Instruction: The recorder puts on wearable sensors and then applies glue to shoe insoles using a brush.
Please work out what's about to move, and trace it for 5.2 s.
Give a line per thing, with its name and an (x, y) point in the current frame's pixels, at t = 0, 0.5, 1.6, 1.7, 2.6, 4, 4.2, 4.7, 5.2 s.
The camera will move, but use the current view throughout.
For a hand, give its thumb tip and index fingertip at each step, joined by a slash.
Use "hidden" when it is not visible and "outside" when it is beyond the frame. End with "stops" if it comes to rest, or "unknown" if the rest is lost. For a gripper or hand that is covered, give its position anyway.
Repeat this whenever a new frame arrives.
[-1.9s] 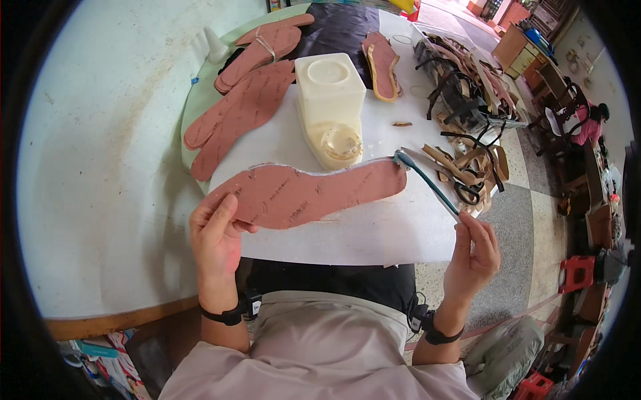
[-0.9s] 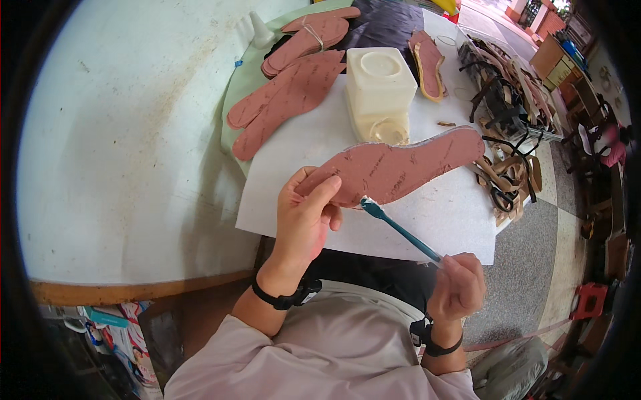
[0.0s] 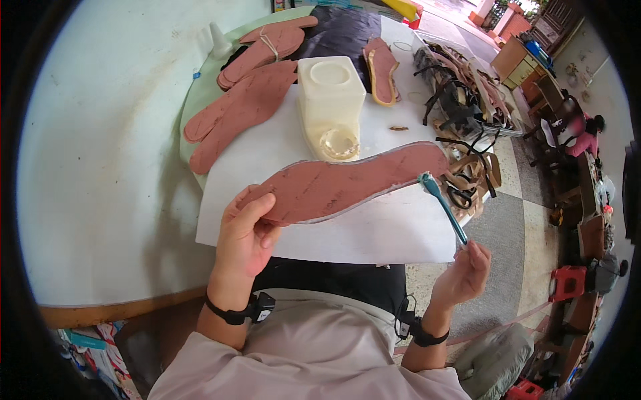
reddish-brown insole: (340, 187) (332, 194) (320, 219) (318, 226) (332, 188) (340, 204) (339, 204) (330, 202) (319, 188)
teal toothbrush: (447, 210) (474, 200) (485, 197) (484, 200) (386, 205) (388, 199) (399, 199) (421, 196) (448, 204)
left hand: (266, 196)/(269, 194) (261, 202)/(258, 202) (245, 223)/(257, 211) (242, 234)/(257, 217) (284, 229)/(278, 210) (282, 230)/(282, 228) (276, 230)/(276, 228) (253, 227)/(251, 221) (249, 216)/(250, 206)
right hand: (464, 252)/(468, 245) (482, 247)/(485, 239) (493, 249)/(495, 237) (492, 249)/(494, 236) (435, 245)/(437, 236) (423, 235)/(427, 226) (432, 235)/(436, 228) (450, 231)/(453, 226) (474, 249)/(474, 243)

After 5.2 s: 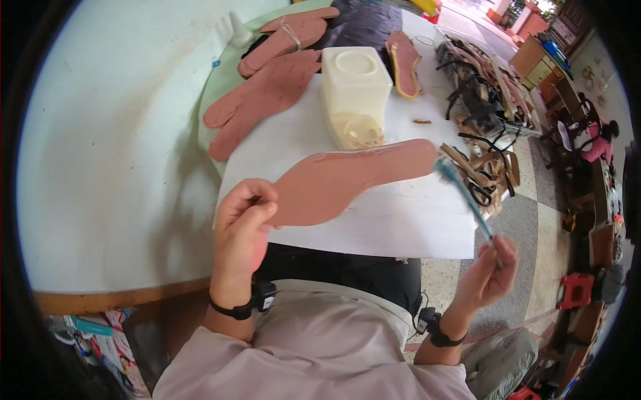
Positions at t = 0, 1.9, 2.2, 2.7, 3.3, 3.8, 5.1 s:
reddish-brown insole: (343, 178) (356, 190) (347, 188) (337, 196) (313, 219) (315, 210) (347, 201)
teal toothbrush: (469, 200) (467, 194) (466, 193) (477, 189) (402, 138) (405, 140) (375, 201)
left hand: (270, 204)/(271, 195) (270, 218)/(276, 203) (265, 217)/(270, 201) (243, 218)/(248, 207) (226, 229)/(232, 221) (236, 223)/(242, 213) (303, 216)/(296, 215)
right hand: (492, 247)/(492, 241) (488, 240)/(489, 235) (483, 235)/(485, 230) (493, 231)/(493, 225) (432, 152)/(433, 145) (441, 153)/(443, 150) (421, 230)/(422, 223)

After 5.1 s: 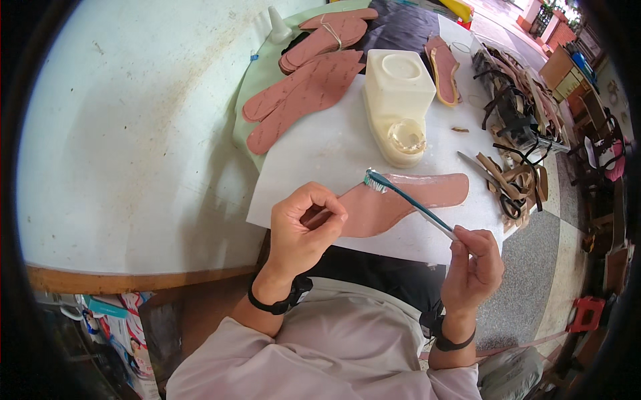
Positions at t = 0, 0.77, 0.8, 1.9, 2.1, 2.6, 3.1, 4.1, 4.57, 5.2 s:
reddish-brown insole: (389, 203) (383, 197) (384, 198) (375, 187) (372, 181) (384, 183) (387, 173) (394, 176) (392, 179) (387, 181)
teal toothbrush: (416, 205) (457, 203) (458, 203) (491, 208) (486, 210) (458, 220) (435, 243) (448, 224) (495, 218) (489, 217)
left hand: (343, 215)/(337, 213) (326, 212)/(320, 211) (325, 213)/(319, 211) (298, 202)/(290, 196) (295, 196)/(289, 191) (310, 196)/(306, 189) (315, 194)/(312, 188) (315, 198)/(311, 191) (311, 200)/(307, 192) (309, 202)/(304, 193)
right hand: (457, 237)/(459, 231) (482, 242)/(485, 236) (485, 242)/(488, 238) (499, 248)/(502, 245) (495, 252)/(498, 250) (475, 261)/(478, 259) (466, 278)/(468, 274) (470, 266)/(471, 265) (498, 264)/(501, 263) (496, 263)/(498, 261)

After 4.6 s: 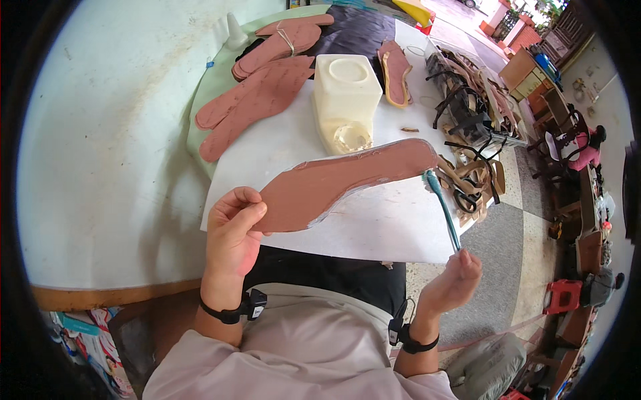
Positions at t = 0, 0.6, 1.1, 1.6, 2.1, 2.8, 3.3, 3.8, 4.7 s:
reddish-brown insole: (339, 180) (334, 183) (330, 185) (308, 204) (319, 207) (336, 212) (341, 182) (347, 189) (346, 198)
teal toothbrush: (447, 212) (441, 211) (452, 206) (419, 149) (388, 142) (388, 149) stops
left hand: (260, 205)/(255, 197) (258, 207)/(252, 198) (256, 205)/(252, 195) (224, 210)/(224, 203) (223, 208)/(229, 200) (229, 206)/(244, 191) (253, 181)/(257, 177) (259, 179)/(260, 179) (253, 181)/(258, 175)
right hand: (456, 257)/(459, 256) (454, 256)/(456, 254) (464, 251)/(467, 247) (463, 167)/(460, 163) (419, 154)/(417, 154) (482, 164)/(481, 161) (518, 130)/(519, 130) (514, 123)/(515, 124) (483, 194)/(484, 184)

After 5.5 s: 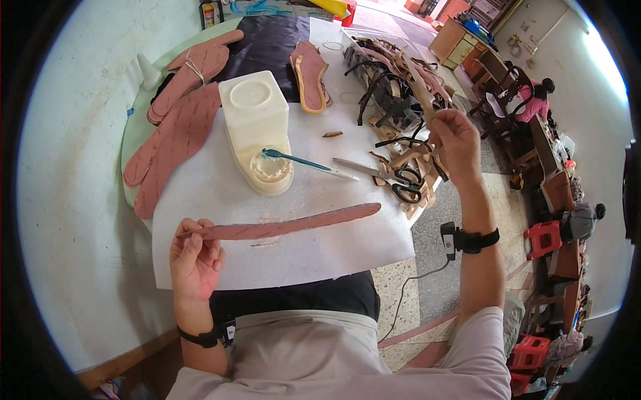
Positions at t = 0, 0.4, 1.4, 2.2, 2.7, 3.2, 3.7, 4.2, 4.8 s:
reddish-brown insole: (285, 227) (283, 226) (281, 228) (283, 228) (278, 224) (278, 229) (277, 238) (284, 247) (282, 255)
tan strap: (426, 105) (486, 79) hidden hidden hidden hidden hidden hidden hidden
pink edging strip: hidden hidden (432, 80) (450, 63) (436, 96) (388, 130) (303, 183) (291, 197) (292, 196)
left hand: (192, 235)/(196, 231) (194, 233)/(197, 229) (202, 235)/(203, 233) (204, 234)/(204, 232) (209, 230)/(211, 227) (213, 231)/(216, 231) (223, 234)/(224, 236) (230, 236)/(233, 238) (237, 237)/(234, 233)
right hand: (434, 120)/(432, 119) (494, 72)/(490, 65) (438, 80)/(441, 80) (473, 68)/(473, 69) (469, 106)/(466, 85) (385, 127)/(384, 135) (296, 187)/(299, 182) (284, 196)/(284, 186) (290, 189)/(287, 181)

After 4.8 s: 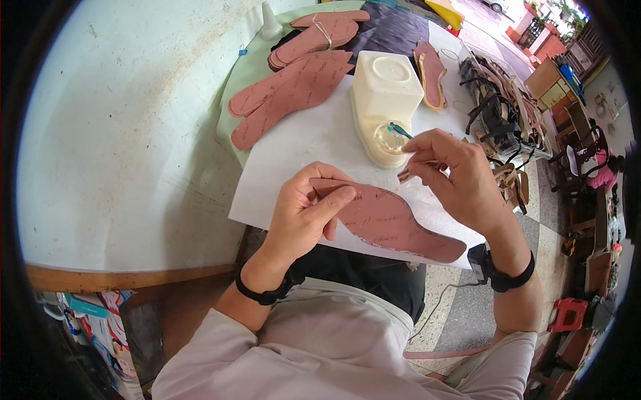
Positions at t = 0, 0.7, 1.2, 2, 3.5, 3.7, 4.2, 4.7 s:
reddish-brown insole: (386, 221) (377, 241) (378, 245) (390, 263) (386, 265) (389, 266) (388, 259) (384, 256)
pink edging strip: (416, 170) (413, 176) (415, 188) (399, 219) (395, 237) (408, 249) (391, 235) (391, 231)
left hand: (349, 190)/(345, 187) (345, 209)/(340, 202) (345, 219)/(354, 213) (371, 228)/(374, 216) (366, 232)/(373, 225) (368, 239)/(376, 231) (368, 234)/(375, 226) (374, 226)/(373, 213)
right hand: (416, 163)/(415, 155) (419, 181)/(416, 174) (421, 192)/(423, 188) (421, 219)/(417, 213) (409, 242)/(400, 235) (406, 242)/(401, 236) (399, 238)/(403, 235) (398, 237)/(400, 233)

